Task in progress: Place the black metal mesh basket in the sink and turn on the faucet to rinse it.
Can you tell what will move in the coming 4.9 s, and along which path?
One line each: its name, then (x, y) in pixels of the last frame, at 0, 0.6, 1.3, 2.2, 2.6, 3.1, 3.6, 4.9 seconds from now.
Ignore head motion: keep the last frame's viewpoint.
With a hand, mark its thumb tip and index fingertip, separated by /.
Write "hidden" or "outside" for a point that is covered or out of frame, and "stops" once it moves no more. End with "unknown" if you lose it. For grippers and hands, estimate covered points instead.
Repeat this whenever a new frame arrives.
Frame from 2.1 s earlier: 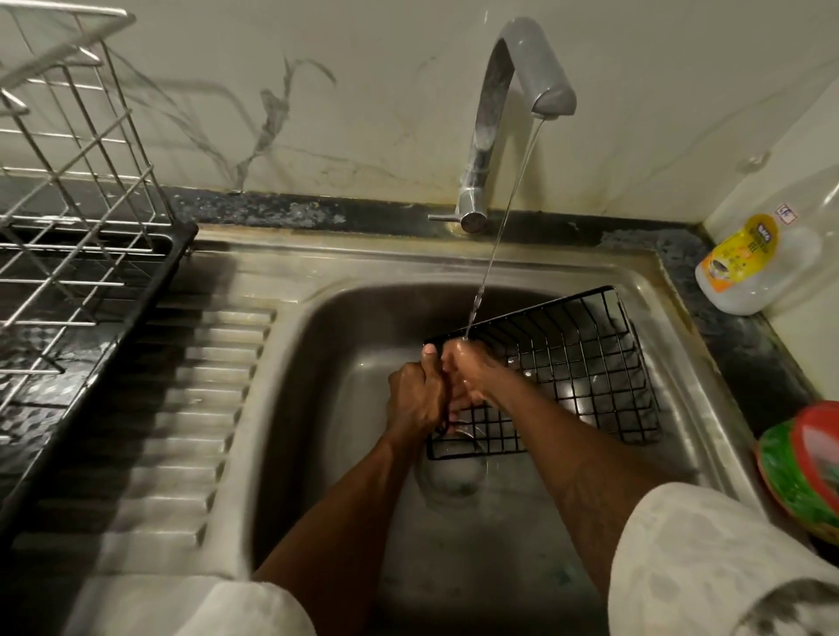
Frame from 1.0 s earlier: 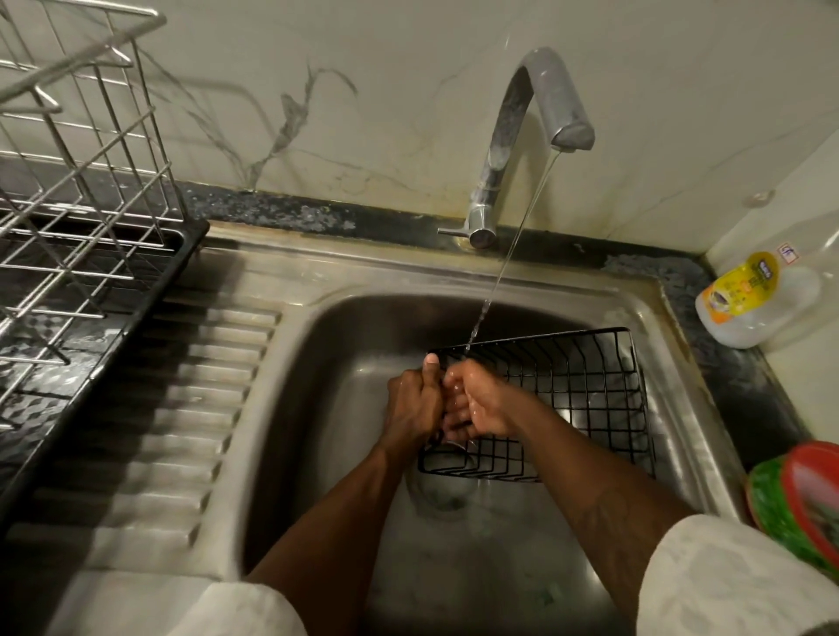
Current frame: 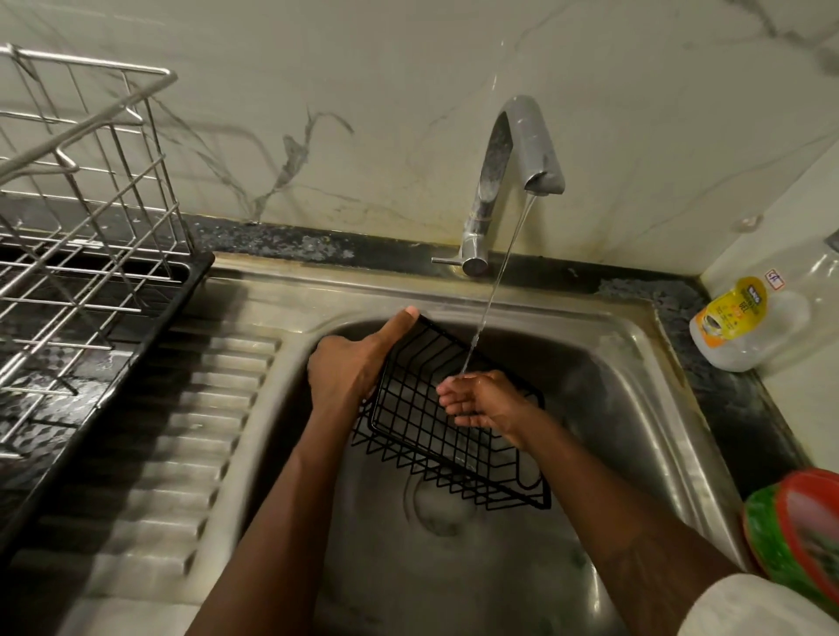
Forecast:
black wire mesh basket: (448, 417) (418, 396) (424, 393) (430, 395) (430, 393) (436, 410) (436, 418) (487, 443)
left hand: (410, 305)/(375, 346) (417, 277)/(364, 333) (426, 282)/(370, 341) (430, 286)/(371, 345) (427, 283)/(367, 345) (391, 327)/(356, 384) (379, 317)/(351, 381) (419, 352)/(403, 381)
right hand: (449, 381)/(438, 393) (445, 398)/(433, 394) (450, 393)/(439, 396) (447, 410)/(437, 418) (438, 425)/(434, 424) (472, 364)/(467, 371) (469, 367)/(465, 370) (428, 397)/(428, 398)

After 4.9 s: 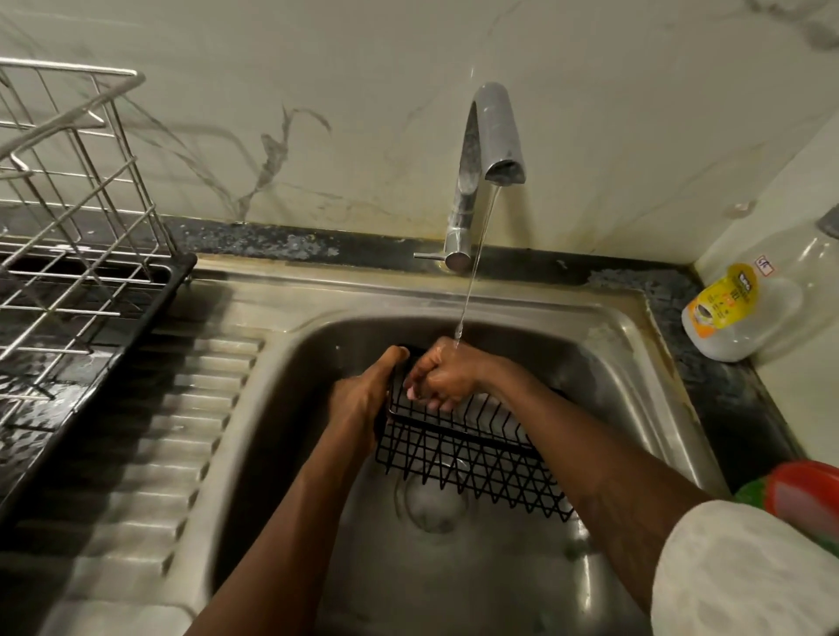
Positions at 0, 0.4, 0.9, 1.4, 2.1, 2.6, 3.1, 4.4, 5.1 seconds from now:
black wire mesh basket: (475, 439) (472, 431) (469, 430) (470, 427) (468, 428) (475, 418) (481, 416) (473, 409) (479, 412)
left hand: (404, 349)/(390, 378) (400, 344)/(384, 375) (393, 346)/(378, 376) (384, 346)/(369, 379) (381, 359)/(401, 389) (374, 320)/(399, 352) (375, 314)/(394, 362) (368, 317)/(388, 360) (363, 316)/(387, 364)
right hand: (416, 393)/(416, 395) (455, 405)/(458, 410) (455, 405)/(451, 406) (480, 415)/(478, 414) (409, 357)/(417, 413) (402, 340)/(429, 374) (448, 345)/(466, 378) (366, 327)/(373, 361) (391, 338)/(429, 384)

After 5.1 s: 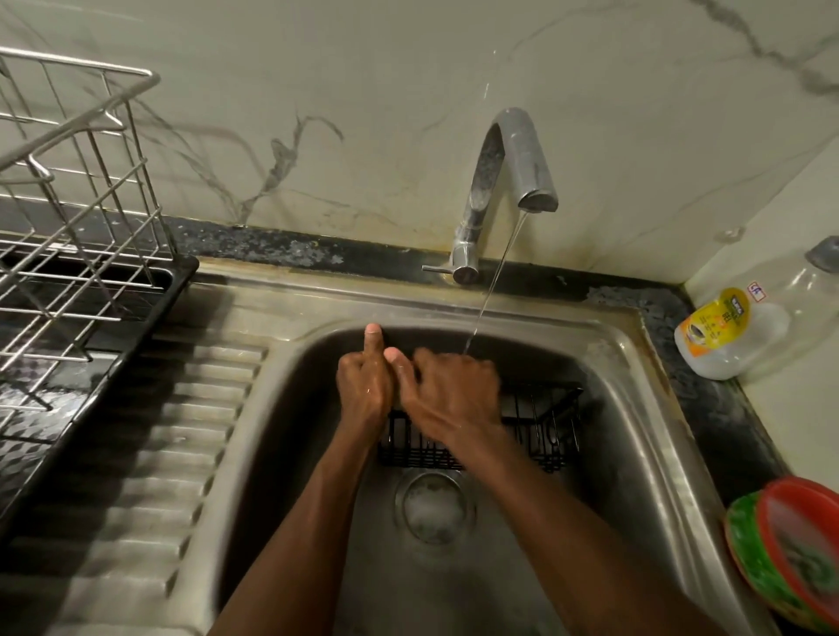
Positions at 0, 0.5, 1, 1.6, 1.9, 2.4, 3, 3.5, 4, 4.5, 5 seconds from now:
black wire mesh basket: (482, 424) (481, 416) (483, 415) (464, 401) (463, 389) (473, 383) (478, 392) (478, 395) (473, 391) (466, 386) (472, 392)
left hand: (369, 325)/(391, 374) (371, 327)/(392, 376) (365, 325)/(386, 373) (371, 319)/(376, 370) (411, 309)/(424, 362) (403, 308)/(445, 328) (414, 309)/(439, 337) (410, 305)/(434, 328) (396, 298)/(422, 322) (394, 305)/(412, 331) (398, 315)/(419, 339)
right hand: (399, 350)/(433, 395) (384, 344)/(410, 383) (388, 344)/(413, 385) (478, 320)/(499, 352) (432, 302)/(457, 305) (403, 263)/(431, 304) (433, 276)/(469, 331) (425, 287)/(442, 312) (384, 292)/(423, 331) (453, 268)/(471, 297) (437, 268)/(461, 290)

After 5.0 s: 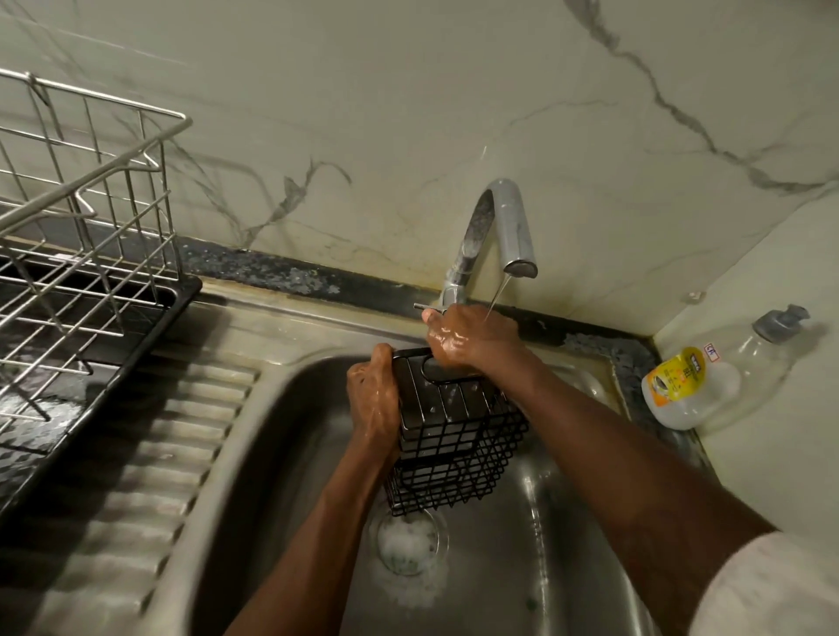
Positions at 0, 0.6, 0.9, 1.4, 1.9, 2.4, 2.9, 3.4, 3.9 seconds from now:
black wire mesh basket: (452, 428) (455, 426) (459, 423) (450, 428) (459, 437) (432, 434) (437, 435) (423, 436) (448, 440)
left hand: (388, 348)/(406, 373) (392, 351)/(408, 383) (392, 336)/(411, 380) (409, 324)/(399, 384) (390, 325)/(408, 376) (373, 347)/(372, 381) (371, 346)/(365, 380) (361, 350)/(358, 382) (370, 352)/(372, 392)
right hand: (427, 308)/(448, 328) (448, 312)/(471, 354) (429, 309)/(449, 322) (419, 281)/(426, 325) (410, 314)/(405, 368) (454, 343)/(454, 388) (477, 356)/(481, 408) (452, 354)/(460, 410) (380, 351)/(385, 386)

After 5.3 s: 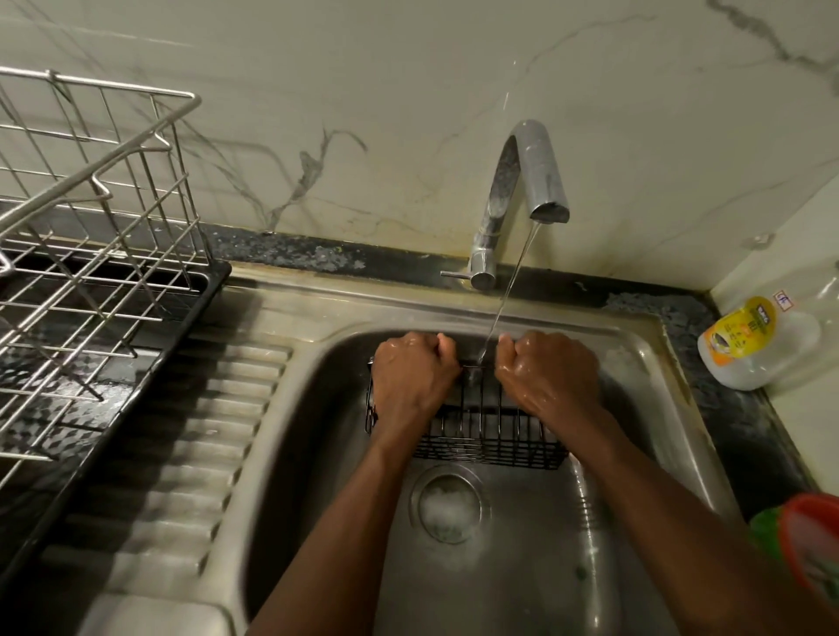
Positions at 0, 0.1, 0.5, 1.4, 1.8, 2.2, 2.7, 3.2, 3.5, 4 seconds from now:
black wire mesh basket: (472, 414) (490, 408) (464, 401) (475, 398) (487, 400) (486, 401) (484, 408) (473, 463) (488, 430) (466, 429)
left hand: (440, 328)/(437, 362) (439, 328)/(440, 369) (392, 351)/(404, 379) (418, 306)/(422, 360) (425, 312)/(423, 365) (413, 311)/(440, 355) (413, 318)/(448, 351) (406, 336)/(434, 368) (405, 342)/(416, 383) (382, 360)/(380, 399)
right hand: (504, 325)/(522, 368) (497, 312)/(518, 351) (439, 294)/(483, 347) (448, 283)/(478, 323) (450, 285)/(491, 311) (425, 303)/(451, 331) (431, 318)/(476, 296) (403, 341)/(404, 334) (457, 319)/(477, 315) (487, 358)/(540, 374)

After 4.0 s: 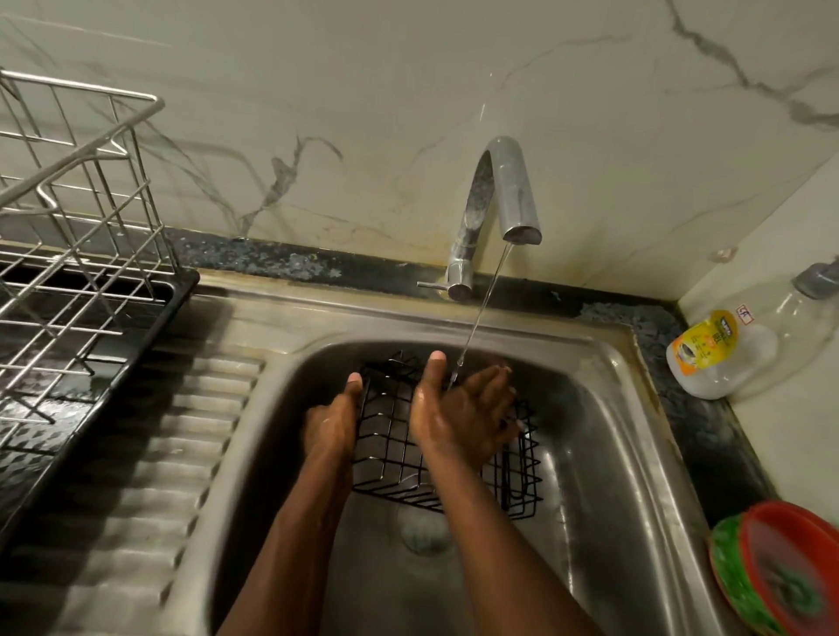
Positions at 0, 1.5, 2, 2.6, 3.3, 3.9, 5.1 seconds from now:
black wire mesh basket: (443, 439) (453, 448) (460, 446) (460, 448) (454, 439) stops
left hand: (359, 371)/(357, 409) (362, 401)/(383, 410) (366, 392)/(376, 419) (372, 377)/(356, 414) (376, 371)/(375, 414) stops
right hand: (464, 368)/(517, 383) (415, 363)/(444, 364) (411, 369)/(470, 374) (451, 390)/(505, 409) (490, 359)/(541, 400) (491, 355)/(545, 393) (502, 403)/(549, 435)

